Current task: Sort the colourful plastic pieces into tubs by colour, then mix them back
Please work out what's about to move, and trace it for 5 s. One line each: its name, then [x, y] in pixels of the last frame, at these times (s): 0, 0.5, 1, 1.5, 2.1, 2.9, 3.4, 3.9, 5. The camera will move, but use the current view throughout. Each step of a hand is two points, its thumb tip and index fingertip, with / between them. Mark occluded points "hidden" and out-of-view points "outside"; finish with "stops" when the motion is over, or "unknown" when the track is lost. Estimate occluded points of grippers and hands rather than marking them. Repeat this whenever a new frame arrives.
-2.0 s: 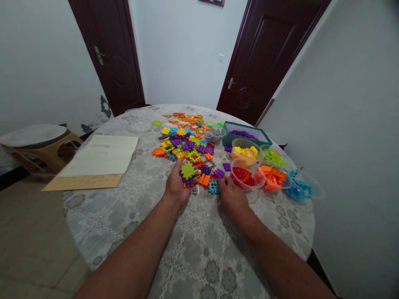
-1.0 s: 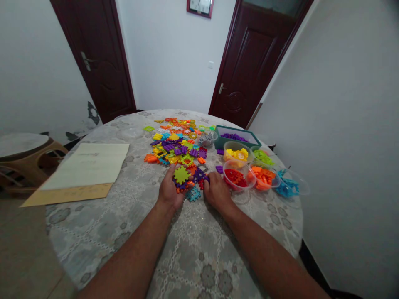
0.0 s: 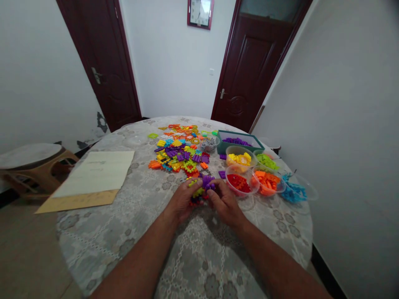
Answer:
lime green gear piece: [195, 186] [192, 187] [191, 185] [193, 187] [194, 190] [196, 195] [195, 197] [202, 191] hidden
purple ridged block: [205, 181] [203, 183] [203, 179] [204, 182] [221, 197] hidden hidden hidden hidden
purple square frame piece: hidden hidden hidden hidden hidden hidden hidden [192, 195] [202, 185]
orange square grid piece: hidden hidden hidden hidden [189, 203] [191, 205] [191, 204] [190, 203] [196, 196]
left hand: [203, 181]/[204, 180] [204, 183]/[202, 180] [202, 181]/[199, 179] [205, 183]/[202, 182] [191, 178]/[200, 182] [193, 178]/[202, 183] [194, 177]/[205, 185] [192, 178]/[202, 182] [202, 185]/[203, 179]
right hand: [209, 192]/[209, 188] [211, 188]/[210, 186] [228, 151]/[231, 156] [211, 180]/[207, 177] [224, 194]/[220, 190] [215, 178]/[209, 177] [202, 201]/[195, 185] [210, 192]/[209, 187] [281, 165]/[276, 158]

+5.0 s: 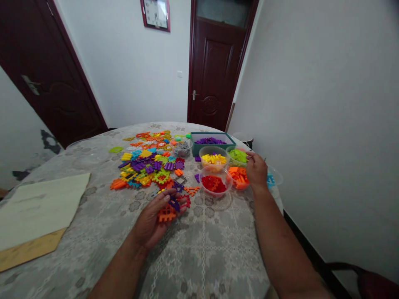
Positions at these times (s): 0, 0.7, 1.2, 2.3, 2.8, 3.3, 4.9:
purple square frame piece: [173, 199] [176, 202] [182, 188] [222, 164] [222, 163] [228, 163] hidden
orange square grid piece: [166, 213] [167, 218] [162, 212] [166, 203] [165, 200] [164, 202] [171, 211]
left hand: [172, 199]/[173, 192] [172, 196]/[175, 197] [166, 196]/[171, 195] [164, 192]/[169, 188] [163, 190]/[170, 186] [162, 190]/[169, 191] [170, 194]/[177, 199]
right hand: [250, 159]/[245, 153] [179, 208]/[174, 201] [192, 186]/[192, 182] [228, 165]/[225, 158] [229, 164]/[223, 157] [234, 163]/[230, 157] [210, 156]/[213, 154]

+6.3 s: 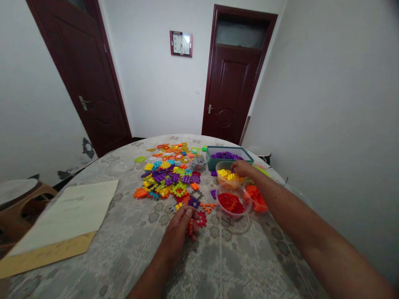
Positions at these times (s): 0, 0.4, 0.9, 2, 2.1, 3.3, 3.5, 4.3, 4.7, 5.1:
orange square grid piece: [191, 228] [191, 228] [191, 228] [191, 237] [192, 237] [265, 196] stops
red square piece: [201, 219] [201, 219] [201, 219] [201, 219] [201, 219] [201, 219] [201, 219] [199, 223] [199, 225] [199, 228]
light blue square piece: [189, 230] [189, 230] [189, 230] [189, 230] [189, 230] [189, 230] [189, 230] hidden hidden [199, 219]
orange triangle piece: [208, 208] [208, 208] [208, 208] [208, 208] [208, 208] [208, 208] [208, 209] [205, 215] [204, 214] [201, 213]
left hand: [191, 209]/[196, 214] [192, 209]/[196, 214] [192, 208]/[195, 209] [197, 216]/[209, 220] [196, 214]/[208, 219] [192, 245]/[187, 207] [189, 236]/[186, 208] unknown
right hand: [233, 171]/[231, 171] [233, 170]/[233, 171] [233, 158]/[231, 159] [201, 236]/[193, 228] [202, 236]/[197, 232] [226, 213]/[215, 205] [211, 225]/[203, 207] [205, 221]/[205, 212] [203, 226]/[203, 222] [205, 229]/[204, 224]

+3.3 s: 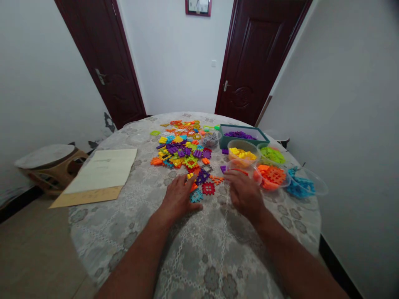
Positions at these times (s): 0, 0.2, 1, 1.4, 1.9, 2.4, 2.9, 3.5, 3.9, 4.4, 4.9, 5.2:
red square piece: [209, 189] [209, 189] [206, 191] [206, 193] [206, 195] [190, 178] [194, 191] [177, 179] stops
light blue square piece: [197, 195] [197, 195] hidden hidden [206, 187] [196, 173] [183, 171] [166, 167] [162, 167] [168, 170] [163, 169] [164, 172]
orange triangle piece: [216, 180] [216, 181] [213, 185] [212, 184] [210, 182] [208, 180] [196, 178] [181, 176] [179, 177] [181, 179] [176, 177] hidden
yellow ridged block: [190, 176] [190, 176] [190, 176] [190, 176] [190, 176] hidden hidden [193, 175] [194, 177] [194, 179] [199, 174] [199, 170]
right hand: [233, 184]/[223, 176] [218, 193]/[212, 178] [212, 190]/[213, 183] [210, 193]/[210, 191] [212, 196]/[211, 192] [210, 188]/[211, 180] [206, 191]/[202, 181] [198, 178]/[206, 166] [195, 179]/[204, 172] [200, 182]/[202, 176] [204, 177]/[205, 171] [203, 175]/[204, 170]

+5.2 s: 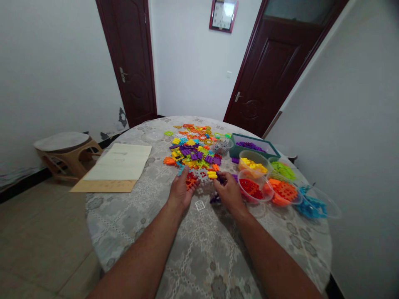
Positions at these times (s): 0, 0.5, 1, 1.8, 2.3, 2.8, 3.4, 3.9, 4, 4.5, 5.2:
red square piece: [191, 181] [197, 189] [191, 182] [191, 183] [192, 184] stops
yellow ridged block: [213, 174] [202, 181] [193, 176] [195, 176] [197, 177] [196, 176] [197, 176] stops
purple triangle piece: [222, 179] [214, 182] [220, 174] [214, 180] [261, 145] hidden hidden hidden hidden hidden hidden
purple triangle piece: [215, 199] [215, 199] [215, 199] [215, 199] [215, 199] [212, 195] [226, 179] hidden hidden hidden hidden
purple ridged block: [235, 177] [235, 177] [235, 177] [235, 177] [235, 177] [235, 177] [235, 177] [235, 177] [235, 177] [237, 162] [239, 142]
left hand: [189, 166]/[190, 169] [201, 177]/[196, 176] [192, 173]/[186, 172] [193, 172]/[189, 172] [194, 172]/[191, 171] stops
right hand: [215, 180]/[216, 175] [210, 185]/[209, 177] [221, 174]/[219, 171] [219, 184]/[211, 178] [267, 145]/[265, 138] [219, 200]/[208, 187] [232, 177]/[228, 178] [259, 136]/[257, 135] [251, 141]/[249, 140] [234, 180]/[230, 176] [237, 147]/[240, 143]

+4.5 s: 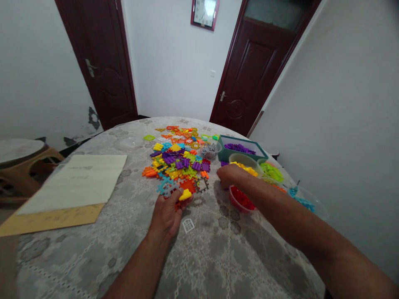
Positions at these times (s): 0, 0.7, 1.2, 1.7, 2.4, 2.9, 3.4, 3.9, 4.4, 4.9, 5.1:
light blue square piece: [167, 187] [166, 189] [168, 189] [166, 189] [165, 188] [165, 190] [167, 189] [172, 187] [184, 190] [177, 189] [178, 191]
yellow ridged block: [185, 195] [185, 196] [186, 196] [184, 195] [184, 196] [184, 196] [186, 196] [191, 199] [197, 205] [193, 201] [194, 202]
purple ridged block: [226, 169] [228, 147] hidden hidden hidden hidden hidden hidden hidden hidden hidden
purple ridged block: [224, 164] [224, 164] [224, 164] hidden hidden hidden [234, 137] hidden hidden hidden hidden
grey square frame piece: [201, 185] [202, 186] [203, 185] [200, 185] [199, 185] [200, 186] [202, 187] [211, 191] [215, 184] [219, 177] [217, 144]
red-orange toothed square piece: [188, 186] [188, 187] [189, 187] [187, 186] [186, 186] [187, 187] [188, 188] [196, 189] [201, 195] [197, 194] [197, 195]
left hand: [184, 189]/[178, 188] [184, 189]/[178, 189] [185, 189]/[178, 189] [183, 188]/[177, 187] [183, 188]/[177, 187] [183, 189]/[177, 188] [185, 190]/[178, 189] [192, 192]/[186, 190] [200, 198]/[193, 195] [194, 194]/[188, 191] [195, 195]/[188, 191]
right hand: [225, 188]/[220, 184] [227, 152]/[229, 147] [226, 156]/[225, 155] unknown

